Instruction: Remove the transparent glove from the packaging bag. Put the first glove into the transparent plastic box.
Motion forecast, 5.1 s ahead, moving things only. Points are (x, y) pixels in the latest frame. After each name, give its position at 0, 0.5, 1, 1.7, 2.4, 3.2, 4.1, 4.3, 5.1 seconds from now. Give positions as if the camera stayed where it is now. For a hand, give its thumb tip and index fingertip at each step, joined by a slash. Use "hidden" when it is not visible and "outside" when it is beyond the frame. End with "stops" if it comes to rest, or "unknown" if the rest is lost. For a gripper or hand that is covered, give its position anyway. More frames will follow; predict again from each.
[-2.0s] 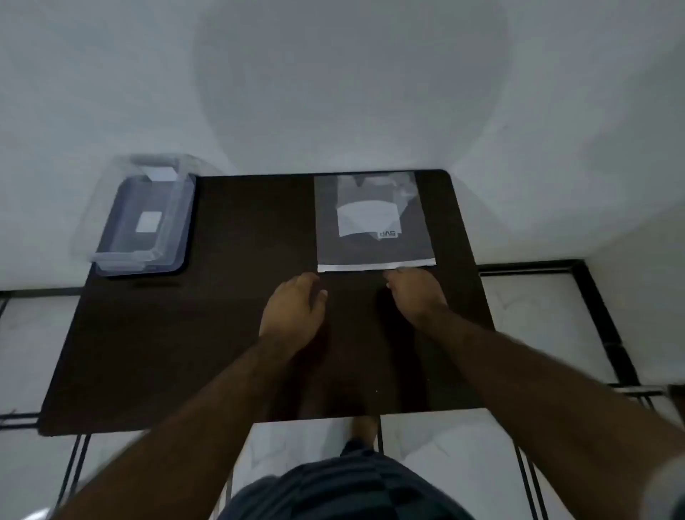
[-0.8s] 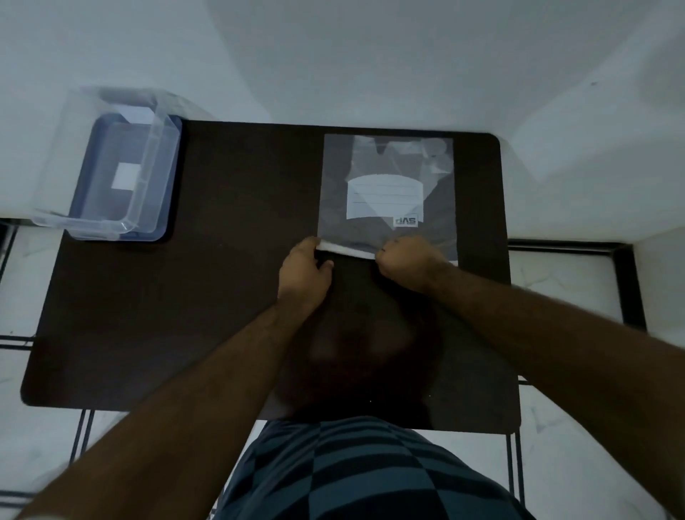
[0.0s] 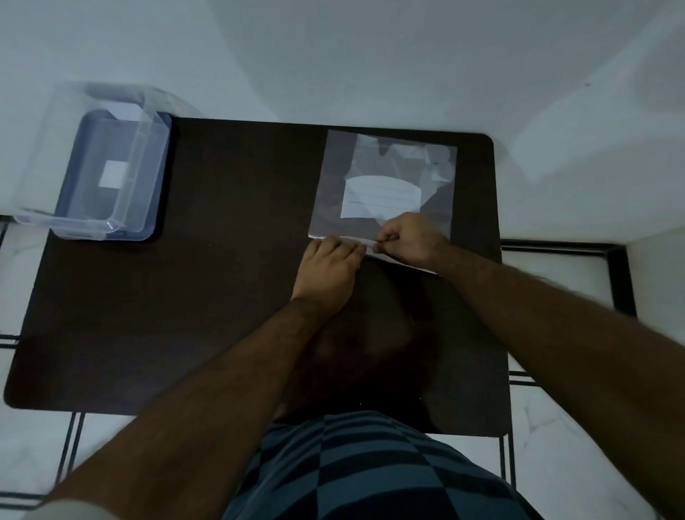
clear zip bag with white label: (382, 199) (386, 194) (385, 190) (396, 191) (399, 190) (393, 198) (397, 198) (396, 203) (394, 207)
transparent plastic glove: (393, 178) (393, 178) (393, 178) (398, 178) (398, 200) (374, 256) (355, 316) (353, 322) (334, 323)
transparent plastic glove: hidden hidden hidden hidden hidden (374, 256) (355, 315) (353, 321) (334, 322)
left hand: (356, 265)/(359, 244) (359, 262)/(357, 245) (376, 236)/(384, 211) (389, 233)/(384, 231) (387, 242)/(387, 234) (375, 302)/(366, 302) (351, 380)/(340, 375) (350, 390)/(336, 376) (314, 392)/(312, 375)
right hand: (377, 248)/(378, 247) (389, 222)/(383, 215) (395, 198)/(390, 187) (406, 188)/(403, 176) (404, 210)/(399, 195) (374, 236)/(381, 230) (384, 248)/(380, 226) (373, 253)/(377, 243) (341, 346)/(345, 312)

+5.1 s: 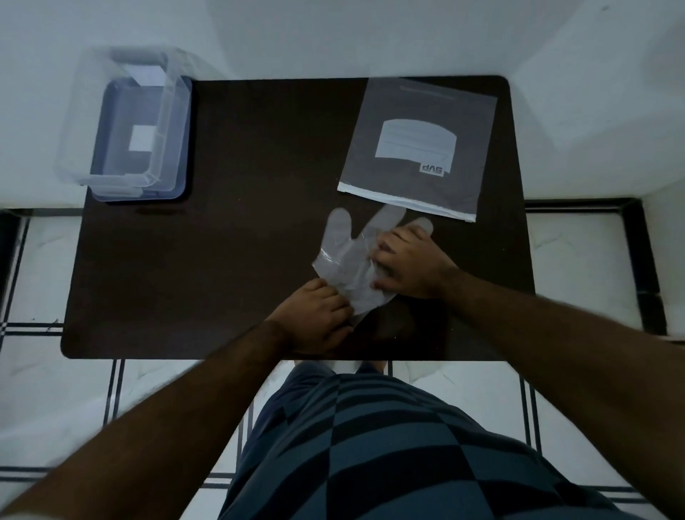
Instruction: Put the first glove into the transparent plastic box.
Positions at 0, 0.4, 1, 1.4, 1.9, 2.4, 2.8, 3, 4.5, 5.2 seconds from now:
transparent plastic glove: (366, 261) (363, 273) (364, 270) (365, 268) (365, 268) (366, 267) (365, 268) (363, 269) (426, 198) (437, 156)
left hand: (351, 326)/(347, 313) (328, 291)/(326, 279) (296, 292)/(299, 287) (288, 297)/(290, 291) (308, 300)/(311, 296) (313, 294)/(311, 294) (313, 293)/(312, 293) (313, 294)/(311, 295) (356, 293)/(364, 285) (379, 110)/(379, 26)
right hand: (373, 283)/(374, 255) (377, 296)/(366, 267) (329, 287)/(341, 287) (313, 305)/(319, 299) (323, 291)/(323, 296) (320, 291)/(323, 296) (329, 283)/(328, 290) (339, 276)/(337, 280) (440, 146)/(432, 153) (404, 79)/(396, 83)

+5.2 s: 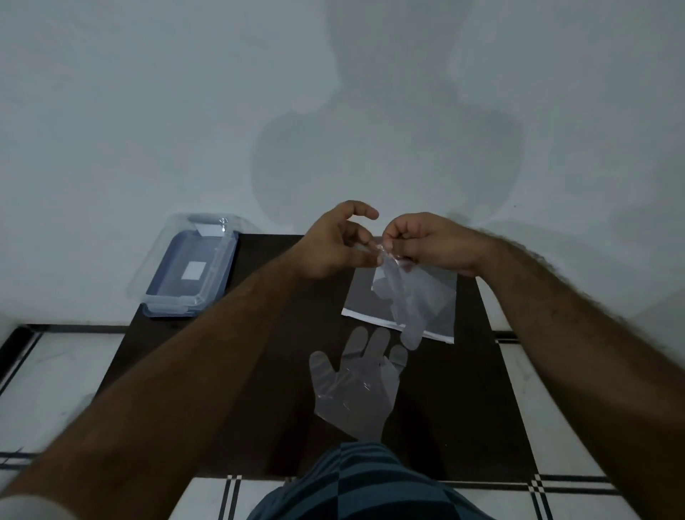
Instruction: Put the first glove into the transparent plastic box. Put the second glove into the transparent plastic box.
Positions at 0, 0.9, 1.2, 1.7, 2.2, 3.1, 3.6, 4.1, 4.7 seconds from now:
transparent plastic glove: (411, 291) (284, 245) (214, 241) (164, 200) (158, 205) (186, 259) (190, 264) stops
left hand: (374, 263)/(373, 223) (238, 214)/(240, 212) (167, 196)/(169, 195) (122, 161)/(127, 163) (122, 212)/(134, 211) (162, 285)/(168, 290) (169, 280)/(166, 283) (157, 278)/(161, 280) (293, 381)/(299, 383)
right hand: (388, 249)/(384, 251) (314, 212)/(309, 212) (227, 196)/(230, 196) (184, 162)/(187, 164) (180, 220)/(179, 217) (175, 274)/(191, 277) (200, 280)/(193, 253) (197, 281)/(197, 270) (340, 388)/(343, 390)

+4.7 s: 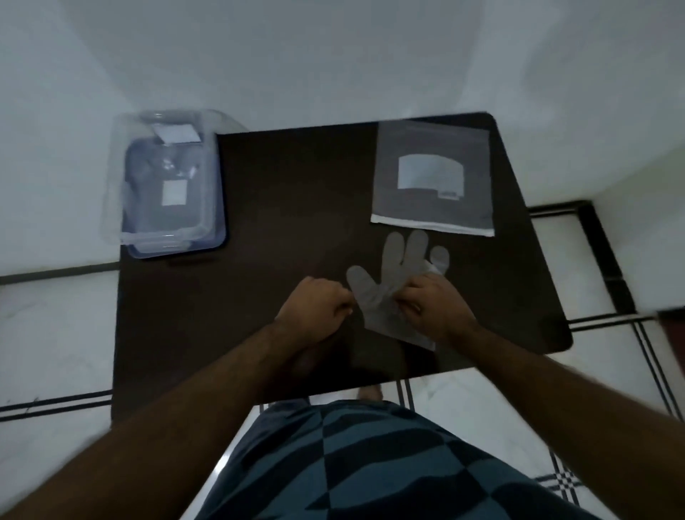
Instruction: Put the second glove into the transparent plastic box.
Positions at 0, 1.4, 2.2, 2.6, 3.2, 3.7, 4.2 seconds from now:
transparent plastic glove: (399, 292) (344, 196) (183, 131) (88, 47) (142, 134) (182, 179) (179, 184)
left hand: (348, 305)/(351, 304) (328, 147)/(332, 148) (85, 48)/(94, 59) outside (71, 142)/(82, 148) (138, 208)/(134, 214) (146, 212)/(141, 221)
right hand: (400, 304)/(398, 303) (400, 162)/(397, 165) (165, 34)/(160, 38) outside (141, 138)/(143, 141) (188, 212)/(189, 205) (179, 211)/(186, 203)

